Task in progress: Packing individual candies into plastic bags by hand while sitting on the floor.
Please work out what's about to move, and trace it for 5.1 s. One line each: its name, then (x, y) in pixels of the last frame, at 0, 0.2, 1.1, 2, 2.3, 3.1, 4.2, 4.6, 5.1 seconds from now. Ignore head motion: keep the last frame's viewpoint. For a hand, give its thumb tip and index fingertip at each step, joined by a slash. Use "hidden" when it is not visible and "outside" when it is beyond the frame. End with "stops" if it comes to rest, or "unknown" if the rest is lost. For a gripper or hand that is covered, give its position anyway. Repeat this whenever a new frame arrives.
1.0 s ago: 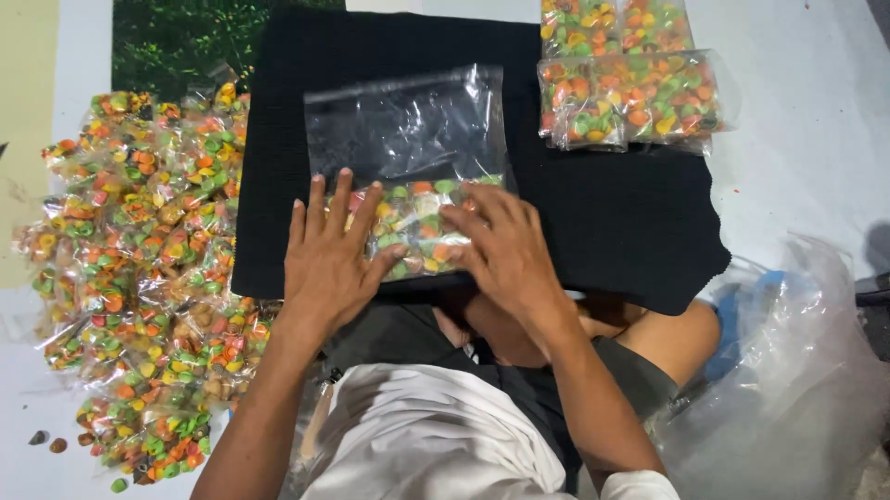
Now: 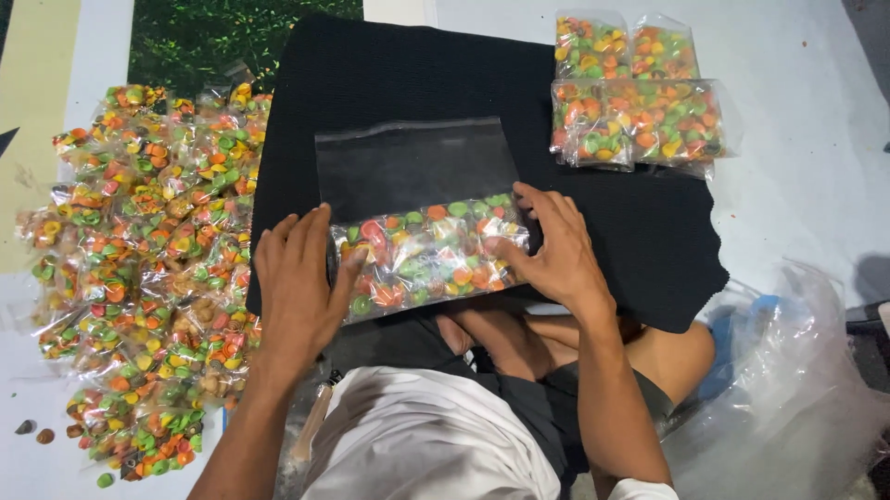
clear plastic bag of colorful candy packets: (428, 254) (425, 255) (429, 263) (430, 231) (430, 229) (437, 217) (419, 196) (414, 204) (418, 206)
left hand: (363, 255)/(329, 210) (360, 240)/(331, 196) (343, 250)/(325, 208) (331, 274)/(322, 217) (324, 313)/(362, 283) (360, 226)/(364, 237) (419, 235)/(392, 163) (377, 211)/(365, 157) (359, 198)/(363, 166)
right hand: (492, 241)/(514, 189) (497, 219)/(514, 175) (495, 231)/(519, 158) (540, 254)/(559, 192) (515, 282)/(512, 260) (515, 190)/(519, 206) (411, 224)/(430, 155) (454, 194)/(458, 143) (475, 184)/(464, 152)

